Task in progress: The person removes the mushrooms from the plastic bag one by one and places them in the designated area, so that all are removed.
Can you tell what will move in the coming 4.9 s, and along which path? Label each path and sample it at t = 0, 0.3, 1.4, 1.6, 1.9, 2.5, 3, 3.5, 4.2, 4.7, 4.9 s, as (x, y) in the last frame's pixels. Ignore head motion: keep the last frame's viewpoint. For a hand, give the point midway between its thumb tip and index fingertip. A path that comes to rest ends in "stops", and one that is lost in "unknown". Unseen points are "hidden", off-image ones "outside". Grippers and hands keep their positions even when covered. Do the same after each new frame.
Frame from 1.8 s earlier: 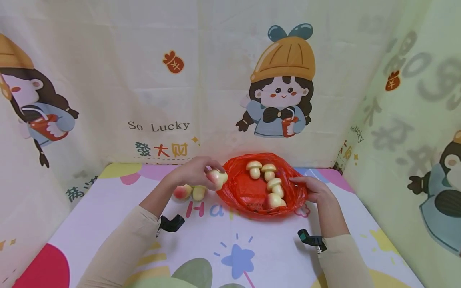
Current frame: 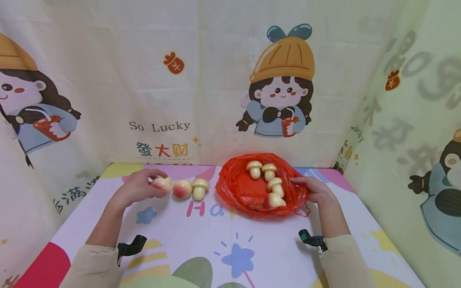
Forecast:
left hand: (165, 187) (163, 189) (164, 194) (164, 193) (164, 194) (164, 194) (165, 191) (188, 180) (229, 182) (247, 186) (253, 189)

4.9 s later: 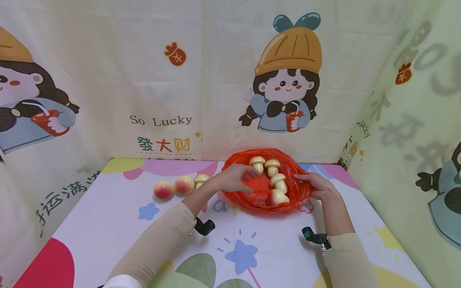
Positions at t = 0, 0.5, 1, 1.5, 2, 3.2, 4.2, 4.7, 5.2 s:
cream toy mushroom: (279, 198) (279, 198) (279, 198) (279, 198) (280, 197) (273, 196) (261, 192) (258, 190) (250, 187)
left hand: (257, 186) (269, 190) (276, 195) (280, 199) (285, 199) (279, 198) (266, 192) (263, 190) (255, 187)

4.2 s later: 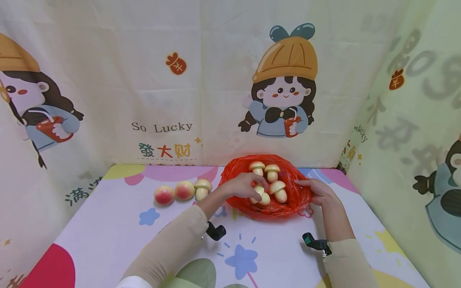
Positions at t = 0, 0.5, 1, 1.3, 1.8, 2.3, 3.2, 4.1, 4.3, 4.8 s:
cream toy mushroom: (261, 196) (258, 194) (250, 191) (243, 191) (231, 191) (218, 192) (191, 195) (172, 199) (167, 199) (160, 198)
left hand: (265, 196) (263, 193) (254, 191) (246, 191) (232, 191) (219, 193) (190, 196) (170, 200) (167, 200) (159, 198)

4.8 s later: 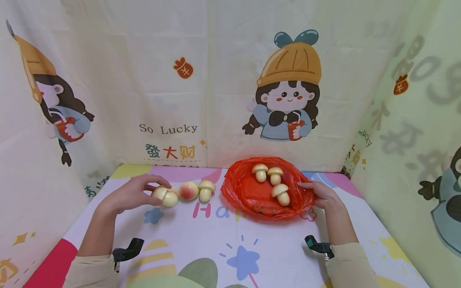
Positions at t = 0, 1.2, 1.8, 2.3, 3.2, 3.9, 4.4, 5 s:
cream toy mushroom: (165, 197) (156, 205) stops
left hand: (164, 197) (156, 204) (155, 206) (155, 205) (154, 205) (154, 204) (151, 195) (169, 174)

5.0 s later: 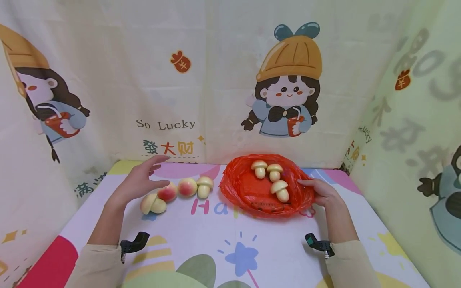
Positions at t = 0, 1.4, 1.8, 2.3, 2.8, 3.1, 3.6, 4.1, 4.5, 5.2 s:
left hand: (166, 171) (227, 177) (239, 179) (254, 181) (268, 184) (273, 184) (279, 188) (283, 189) stops

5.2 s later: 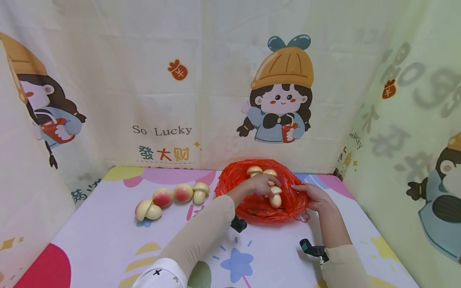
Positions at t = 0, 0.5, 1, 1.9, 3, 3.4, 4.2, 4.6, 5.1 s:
cream toy mushroom: (275, 196) (270, 195) (264, 190) (251, 184) (228, 191) (218, 196) (192, 203) (185, 206) (178, 210)
left hand: (278, 193) (273, 191) (266, 186) (253, 180) (229, 187) (219, 192) (191, 200) (185, 203) (178, 206)

